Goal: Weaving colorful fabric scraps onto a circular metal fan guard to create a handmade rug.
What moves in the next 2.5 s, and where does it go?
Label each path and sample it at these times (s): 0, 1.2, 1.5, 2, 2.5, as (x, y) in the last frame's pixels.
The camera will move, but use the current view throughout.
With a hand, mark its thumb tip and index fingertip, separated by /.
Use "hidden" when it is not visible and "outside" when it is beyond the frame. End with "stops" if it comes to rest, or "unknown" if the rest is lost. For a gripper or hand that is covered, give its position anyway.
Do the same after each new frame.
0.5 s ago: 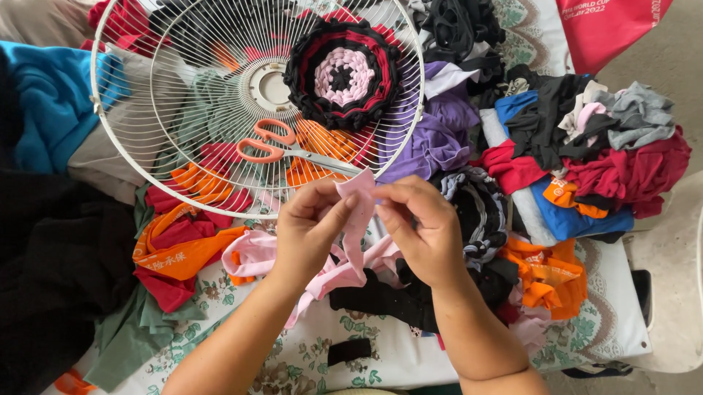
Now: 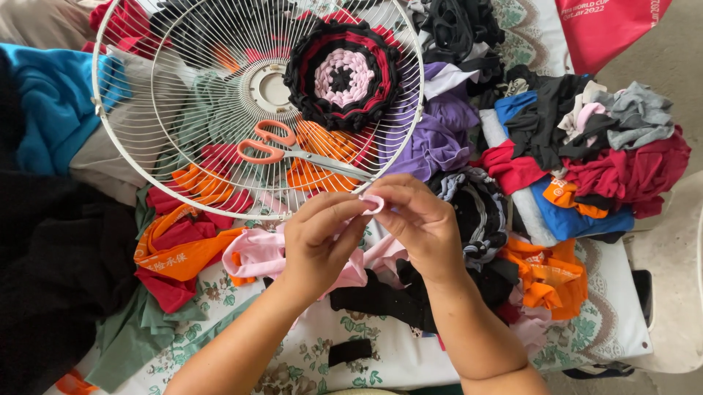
left hand: (370, 216)/(372, 207) (368, 218)/(363, 212) (364, 219)/(359, 215) (361, 208)/(362, 209) (360, 219)/(358, 205)
right hand: (373, 210)/(368, 192) (373, 208)/(370, 206) stops

